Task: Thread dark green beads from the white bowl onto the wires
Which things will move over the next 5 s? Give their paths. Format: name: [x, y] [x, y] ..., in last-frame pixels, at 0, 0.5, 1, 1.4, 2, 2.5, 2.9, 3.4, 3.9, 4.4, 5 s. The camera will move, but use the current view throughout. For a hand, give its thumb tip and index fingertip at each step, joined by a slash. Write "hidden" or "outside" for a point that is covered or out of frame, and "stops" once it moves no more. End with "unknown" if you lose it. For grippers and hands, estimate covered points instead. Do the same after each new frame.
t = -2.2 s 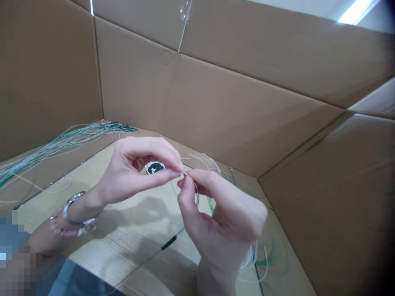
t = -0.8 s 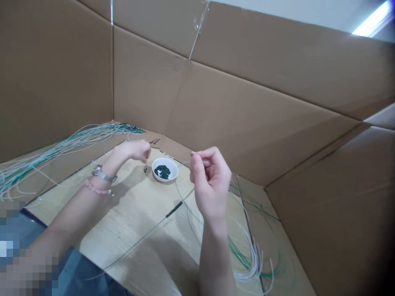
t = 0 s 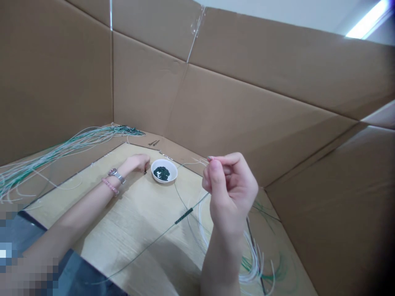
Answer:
green and white wire pair with beads: [184, 216] [187, 216] [181, 235] [181, 238] [181, 238] [180, 239] [180, 240] [178, 241] [179, 242] [177, 243] [182, 249]
dark green bead: hidden hidden [183, 158] [188, 166] [192, 169] [193, 169] [193, 171] [194, 176] [196, 179] [196, 177] [200, 187]
left hand: [148, 172]/[145, 170] [158, 160]/[155, 160] [188, 159]/[182, 156] [192, 166]/[187, 162] [198, 169]/[192, 164] [196, 170]/[192, 164] [196, 172]/[192, 167] [193, 177]/[196, 172] [195, 181]/[192, 173] [194, 181]/[191, 171] [191, 187]/[203, 184]
right hand: [213, 159]/[211, 166] [210, 159]/[208, 164] [199, 176]/[196, 175] [196, 178]/[194, 178] [197, 176]/[195, 179] [197, 175]/[195, 179] [197, 177]/[195, 179] [197, 182]/[193, 182] [202, 183]/[194, 186] [203, 181]/[194, 186] [207, 189]/[198, 200]

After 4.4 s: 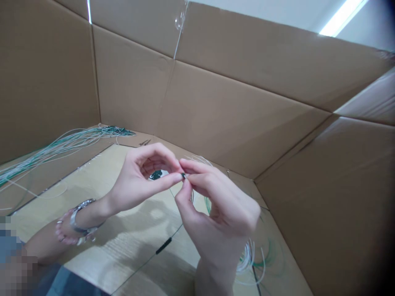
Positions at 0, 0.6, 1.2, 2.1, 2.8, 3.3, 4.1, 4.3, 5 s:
green and white wire pair with beads: [164, 246] [169, 252] [160, 238] [156, 241] [158, 240] [161, 239] [162, 233] [154, 232] [141, 224]
dark green bead: [183, 175] [187, 185] [179, 173] [177, 171] [177, 171] [178, 171] [173, 172] [171, 171] [165, 163]
left hand: [181, 179]/[178, 169] [179, 185]/[189, 182] [175, 175]/[180, 175] [177, 172]/[166, 164] [176, 171]/[169, 166] [174, 173]/[174, 170] [171, 171]/[169, 167] [167, 170]/[167, 172] [163, 157]/[161, 159]
right hand: [189, 179]/[180, 184] [194, 187]/[185, 199] [187, 177]/[179, 177] [187, 176]/[179, 177] [188, 176]/[178, 179] [188, 175]/[178, 179] [179, 176]/[176, 173] [175, 174]/[170, 173] [164, 167]/[163, 154]

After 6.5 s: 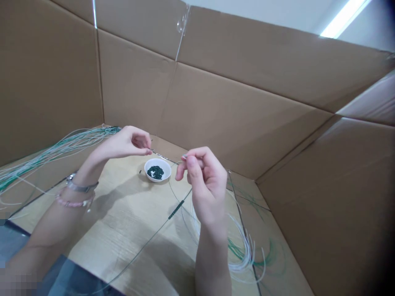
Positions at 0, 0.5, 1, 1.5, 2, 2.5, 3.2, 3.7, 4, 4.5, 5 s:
green and white wire pair with beads: [177, 210] [174, 213] [174, 211] [175, 212] [175, 213] [167, 227] [166, 226] [166, 226] [165, 226] [161, 224] [162, 225]
dark green bead: hidden [167, 154] [170, 156] [174, 162] [170, 164] [170, 164] [170, 164] [172, 166] [175, 166] [173, 162] [175, 165]
left hand: [152, 155]/[148, 152] [170, 153]/[167, 153] [173, 156]/[174, 157] [176, 163]/[171, 160] [170, 165]/[173, 164] [172, 168]/[171, 165] [176, 172]/[171, 165] [174, 168]/[171, 167] [174, 167]/[175, 166] [170, 162]/[173, 163] [173, 163]/[177, 167]
right hand: [189, 154]/[184, 162] [181, 166]/[177, 162] [181, 167]/[177, 164] [181, 168]/[180, 164] [183, 168]/[178, 166] [180, 171]/[178, 170] [177, 168]/[176, 170] [178, 168]/[176, 170] [178, 167]/[176, 170] [182, 165]/[176, 167] [184, 168]/[176, 171]

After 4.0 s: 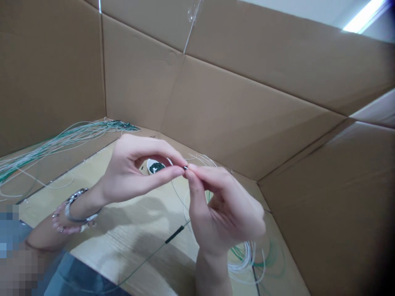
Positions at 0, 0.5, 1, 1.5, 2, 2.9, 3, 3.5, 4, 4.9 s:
green and white wire pair with beads: [175, 234] [169, 231] [171, 232] [171, 237] [163, 232] [166, 228] [163, 227] [163, 221] [170, 203] [176, 202]
dark green bead: [185, 168] [183, 163] [186, 167] [185, 167] [185, 168] [187, 169] [186, 167] [185, 166] [179, 178] [187, 187]
left hand: [183, 168]/[186, 168] [179, 163]/[183, 165] [183, 165]/[188, 169] [180, 166]/[185, 171] [184, 166]/[186, 168] [181, 167]/[186, 171] [181, 165]/[184, 168] [181, 166]/[183, 166] [167, 141]/[166, 146] [148, 169]/[144, 168]
right hand: [188, 169]/[187, 173] [192, 166]/[187, 169] [195, 170]/[187, 174] [190, 171]/[186, 175] [192, 172]/[188, 177] [192, 171]/[187, 172] [188, 170]/[187, 168] [186, 171]/[187, 167] [179, 181]/[181, 182] [195, 148]/[196, 150]

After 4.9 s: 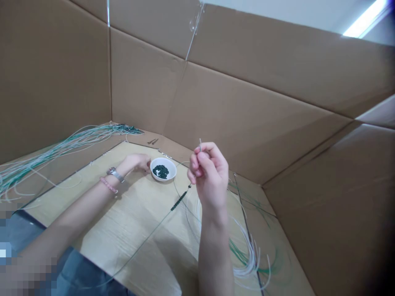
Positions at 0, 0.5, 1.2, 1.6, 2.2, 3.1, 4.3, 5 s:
green and white wire pair with beads: [179, 201] [183, 200] [181, 205] [179, 220] [171, 227] [142, 195] [154, 188] [201, 173]
dark green bead: [189, 187] [193, 186] [191, 191] [189, 207] [181, 215] hidden hidden hidden
dark green bead: hidden hidden hidden [180, 153] [184, 166] [149, 181] hidden hidden
left hand: [151, 171]/[148, 170] [151, 171]/[147, 169] [158, 149]/[153, 151] [183, 151]/[181, 150] [185, 169]/[187, 168] [159, 127]/[159, 128] [166, 136]/[165, 138] [190, 168]/[193, 168]
right hand: [197, 150]/[197, 152] [200, 146]/[196, 153] [199, 148]/[194, 153] [193, 167]/[188, 162] [186, 175]/[187, 174] [153, 181]/[148, 169] [159, 174]/[161, 172] [219, 154]/[213, 150]

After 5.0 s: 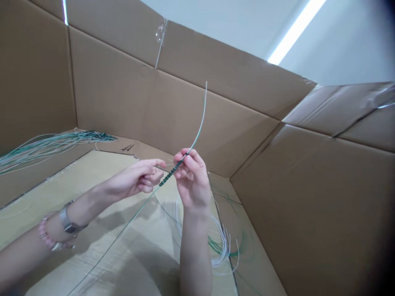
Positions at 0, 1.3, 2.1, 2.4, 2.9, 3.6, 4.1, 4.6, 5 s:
green and white wire pair with beads: [170, 174] [173, 163] [177, 175] [179, 186] [176, 172] [176, 183] [185, 197] [163, 204] [162, 211]
left hand: [161, 170]/[164, 170] [170, 171]/[159, 181] [175, 183]/[163, 192] [179, 192]/[165, 201] [170, 178]/[159, 187] [170, 187]/[155, 196] [165, 176]/[159, 183] [151, 157]/[146, 158] [145, 161]/[143, 163]
right hand: [183, 154]/[178, 151] [186, 148]/[185, 147] [199, 144]/[192, 143] [201, 147]/[196, 149] [191, 148]/[191, 141] [209, 148]/[205, 143] [209, 151]/[203, 155] [164, 165]/[162, 164] [156, 178]/[155, 176]

